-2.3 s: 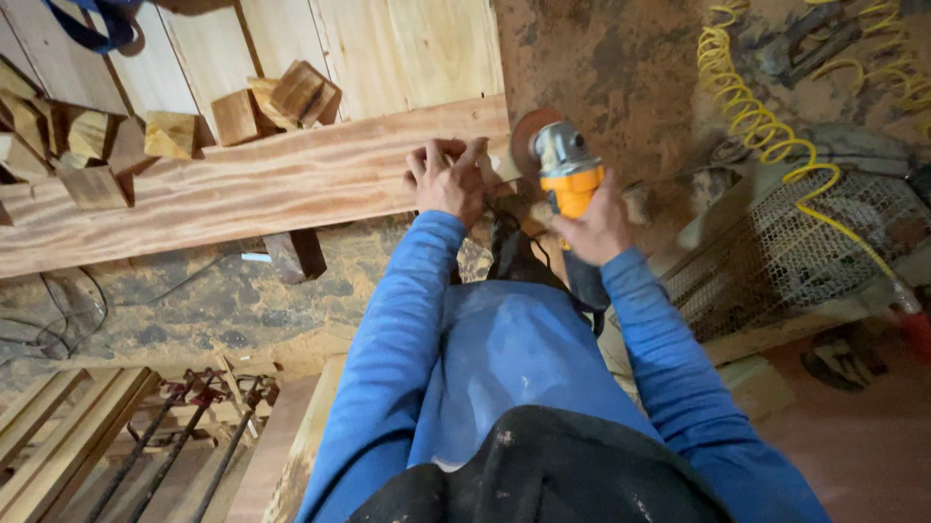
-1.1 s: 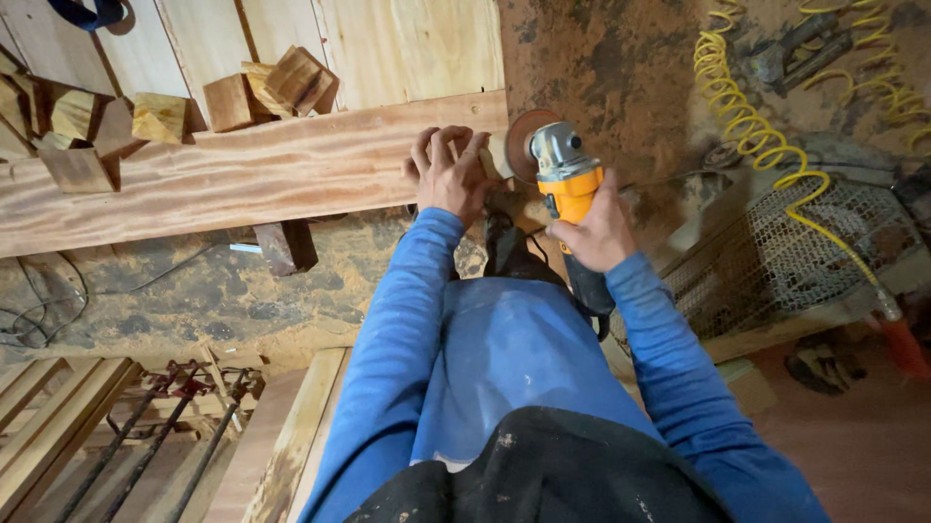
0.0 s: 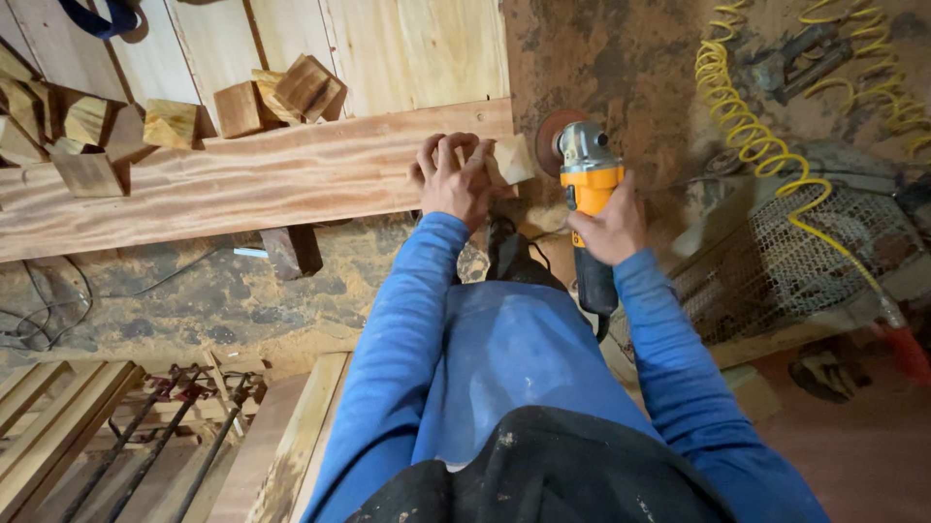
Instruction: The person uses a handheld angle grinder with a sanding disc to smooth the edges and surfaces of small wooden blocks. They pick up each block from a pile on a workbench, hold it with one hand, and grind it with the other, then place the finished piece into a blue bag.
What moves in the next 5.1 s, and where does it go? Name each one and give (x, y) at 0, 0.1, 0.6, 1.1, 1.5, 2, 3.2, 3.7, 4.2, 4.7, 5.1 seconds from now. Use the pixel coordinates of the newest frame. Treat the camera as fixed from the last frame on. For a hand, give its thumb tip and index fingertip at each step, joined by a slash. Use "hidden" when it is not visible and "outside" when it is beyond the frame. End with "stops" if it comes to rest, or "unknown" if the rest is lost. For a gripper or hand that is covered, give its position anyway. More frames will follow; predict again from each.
orange angle grinder: (592, 192) (584, 193) (599, 199) (610, 215) (582, 232) (579, 221) (613, 194) (583, 227) (580, 207) (590, 182) (603, 202)
pale faceted wooden block: (508, 160) (506, 160) (502, 161) (505, 169) (505, 162) (502, 161) (501, 164) (501, 167) (500, 173) (501, 180) (488, 172)
left hand: (493, 185)/(490, 144) (497, 188)/(489, 144) (482, 180)/(488, 139) (506, 196)/(497, 149) (508, 193)/(499, 151) (504, 190)/(496, 152) (500, 195)/(499, 160) (504, 194)/(493, 157) (499, 198)/(496, 165) (497, 205)/(501, 167) (499, 199)/(472, 152)
right hand: (570, 212)/(616, 168) (563, 218)/(604, 176) (586, 219)/(602, 186) (616, 220)/(587, 223) (591, 235)/(562, 234) (586, 224)/(561, 228) (621, 195)/(588, 192) (591, 227)/(564, 230) (586, 207)/(564, 212) (598, 183)/(569, 178) (612, 205)/(581, 206)

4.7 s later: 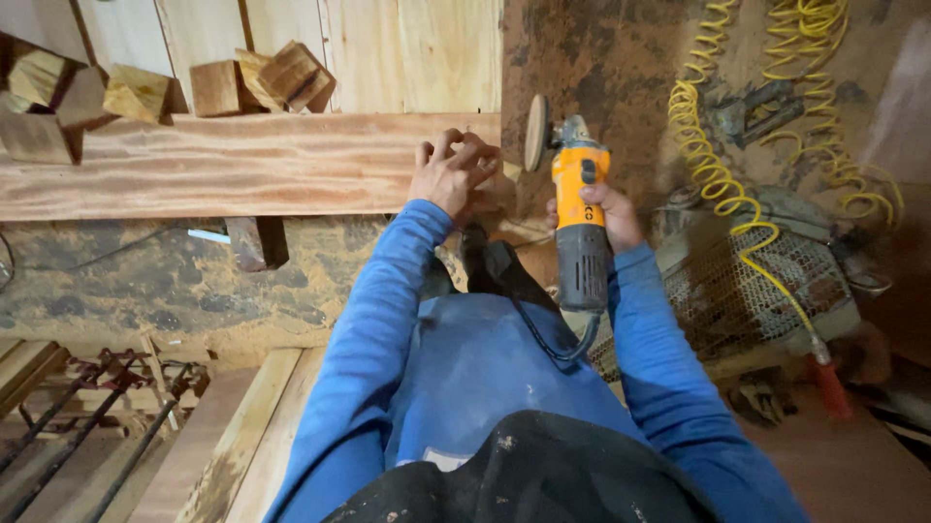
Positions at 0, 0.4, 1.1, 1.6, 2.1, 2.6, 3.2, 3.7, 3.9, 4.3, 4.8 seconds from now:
orange angle grinder: (580, 190) (589, 211) (559, 230) (562, 197) (589, 205) (558, 231) (556, 218) (615, 196) (616, 208) (633, 242) (633, 319)
pale faceted wooden block: (495, 177) (484, 167) (490, 165) (494, 168) (487, 169) (485, 168) (485, 175) (482, 170) (469, 158) hidden hidden
brown and yellow faceted wooden block: (295, 76) (295, 76) (295, 76) (295, 76) (295, 76) (295, 76) (295, 76) (295, 76) (295, 76) (295, 76) (341, 71)
left hand: (487, 202)/(496, 164) (491, 195)/(471, 144) (491, 195)/(485, 160) (487, 194)/(485, 170) (476, 191)/(464, 143) (479, 194)/(474, 149) (470, 180)/(470, 167) (467, 177)/(474, 162) (459, 166)/(462, 151) (374, 64)/outside (318, 71)/(307, 48)
right hand: (589, 191)/(560, 184) (598, 215)/(566, 213) (565, 230)/(540, 231) (567, 200)/(543, 199) (596, 207)/(566, 203) (564, 234)/(540, 238) (562, 220)/(539, 226) (629, 206)/(590, 188) (634, 227)/(595, 190) (646, 271)/(616, 231) (638, 351)/(620, 298)

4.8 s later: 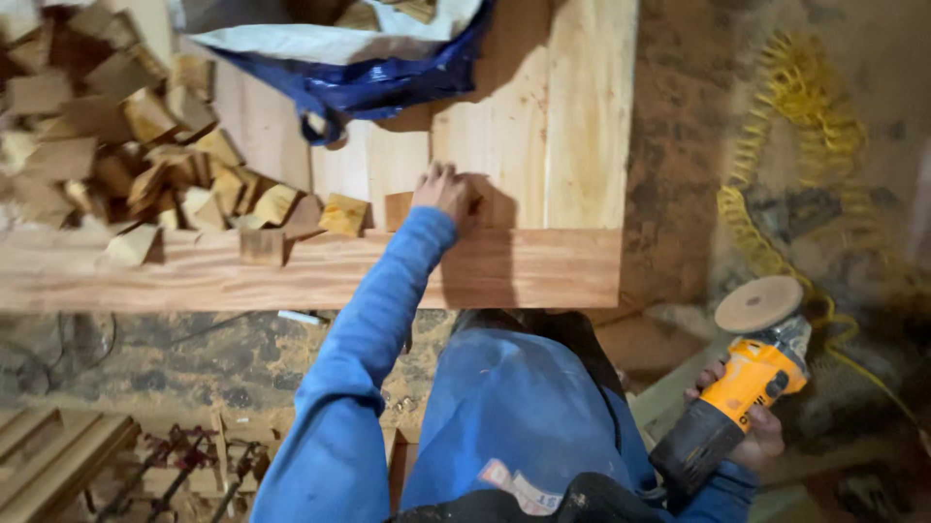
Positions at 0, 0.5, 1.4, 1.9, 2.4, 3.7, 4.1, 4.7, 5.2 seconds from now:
orange angle grinder: (745, 386) (778, 401) (751, 359) (676, 348) (664, 337) (661, 332) (648, 336) (687, 341) (669, 332)
brown and yellow faceted wooden block: (468, 196) (509, 218) (554, 280) (586, 289) (592, 287) (589, 284) (583, 286) (570, 274) (580, 278)
left hand: (470, 198)/(463, 183) (489, 220)/(495, 221) (543, 302)/(537, 274) (577, 314)/(581, 274) (582, 309)/(586, 269) (585, 307)/(587, 269) (583, 306)/(586, 268) (573, 286)/(545, 249) (583, 300)/(574, 267)
right hand: (757, 415)/(726, 369) (793, 432)/(758, 382) (733, 378)/(733, 343) (654, 367)/(672, 341) (644, 352)/(667, 322) (641, 347)/(665, 319) (629, 349)/(654, 319) (664, 355)/(690, 331) (650, 352)/(670, 328)

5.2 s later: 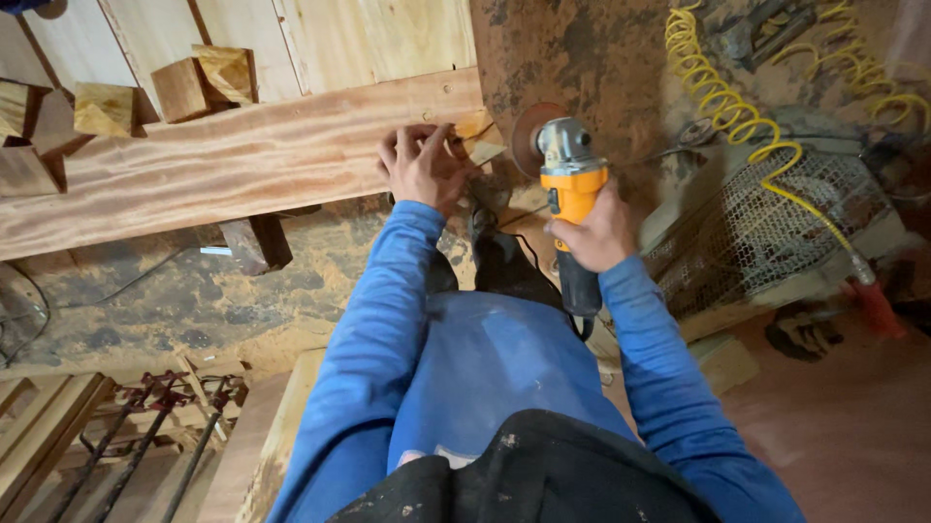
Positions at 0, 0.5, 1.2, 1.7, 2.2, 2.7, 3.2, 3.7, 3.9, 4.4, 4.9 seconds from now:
orange angle grinder: (573, 195) (552, 183) (567, 180) (570, 181) (590, 188) (554, 188) (553, 179) (556, 189) (562, 191) (573, 197) (577, 196)
brown and yellow faceted wooden block: (479, 139) (472, 145) (480, 142) (477, 144) (462, 142) (464, 148) (469, 149) (470, 148) (472, 147) (462, 148) (458, 142)
left hand: (471, 169)/(450, 126) (469, 174)/(455, 128) (470, 173)/(454, 125) (455, 174)/(451, 127) (482, 168)/(431, 151) (467, 179)/(442, 134) (459, 182)/(446, 133) (462, 180)/(445, 133) (461, 180)/(445, 131) (452, 166)/(436, 123) (469, 175)/(430, 136)
right hand: (550, 223)/(576, 189) (530, 211)/(556, 169) (542, 205)/(580, 169) (548, 206)/(585, 176) (566, 212)/(599, 178) (535, 216)/(569, 174) (532, 205)/(568, 168) (535, 216)/(570, 174) (539, 218)/(574, 172) (552, 221)/(584, 186) (554, 220)/(585, 182)

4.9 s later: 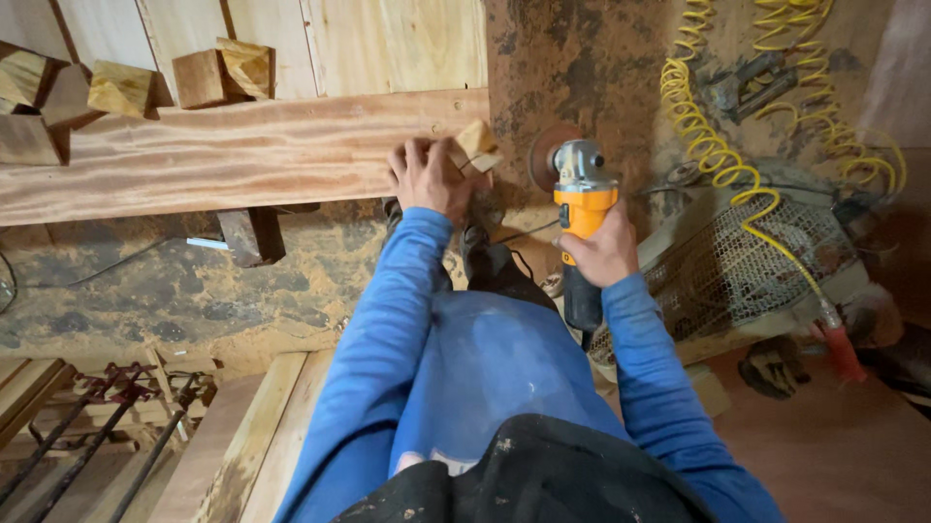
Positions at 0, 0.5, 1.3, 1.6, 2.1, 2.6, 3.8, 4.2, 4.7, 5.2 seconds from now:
orange angle grinder: (585, 212) (553, 198) (575, 202) (551, 200) (554, 199) (593, 205) (563, 211) (560, 210) (558, 239) (574, 216)
brown and yellow faceted wooden block: (476, 148) (480, 152) (490, 152) (483, 151) (485, 149) (488, 148) (494, 158) (492, 157) (486, 157) (476, 144)
left hand: (483, 181)/(449, 140) (470, 183)/(453, 130) (473, 184)/(466, 136) (470, 180)/(466, 135) (476, 181)/(466, 134) (479, 177)/(463, 124) (478, 178)/(488, 146) (477, 178)/(486, 146) (478, 183)/(484, 144) (480, 174)/(458, 133)
right hand: (561, 233)/(594, 200) (533, 224)/(568, 189) (551, 225)/(587, 193) (532, 226)/(564, 188) (535, 226)/(569, 194) (579, 223)/(579, 203) (569, 218)/(544, 225) (568, 216)/(543, 217) (562, 247)/(542, 251) (581, 223)/(557, 216)

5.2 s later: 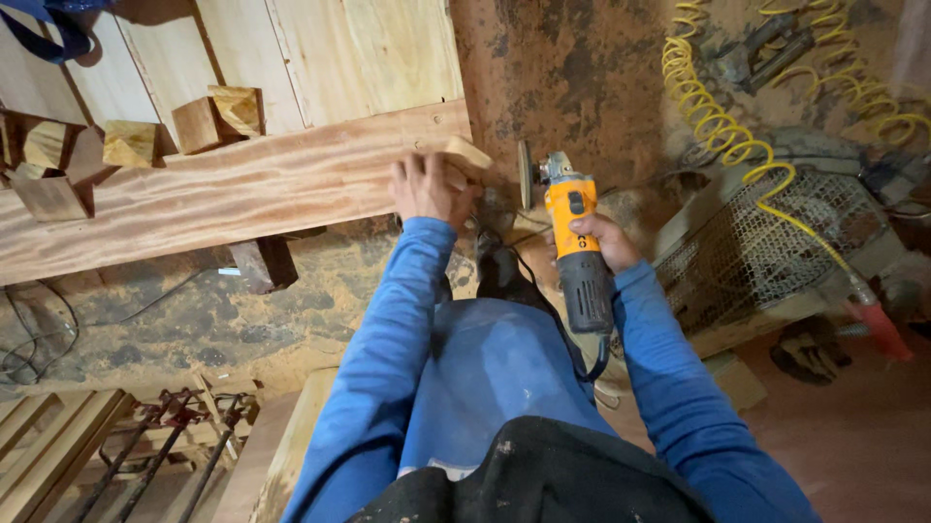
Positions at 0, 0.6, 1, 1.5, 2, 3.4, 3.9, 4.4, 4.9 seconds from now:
orange angle grinder: (572, 218) (556, 199) (557, 223) (570, 248) (567, 214) (571, 225) (557, 213) (548, 224) (552, 212)
brown and yellow faceted wooden block: (464, 160) (484, 164) (484, 167) (466, 172) (468, 156) (466, 163) (474, 168) (471, 165) (469, 161)
left hand: (472, 188)/(445, 152) (470, 193)/(474, 154) (468, 195)/(473, 155) (460, 177)/(464, 138) (473, 188)/(467, 146) (473, 185)/(440, 139) (467, 194)/(471, 159) stops
right hand: (578, 225)/(555, 219) (563, 206)/(540, 207) (560, 228)/(538, 235) (574, 255)/(553, 258) (571, 222)/(549, 218) (575, 233)/(553, 239) (562, 222)/(540, 221) (554, 232)/(536, 234) (555, 221)/(534, 220)

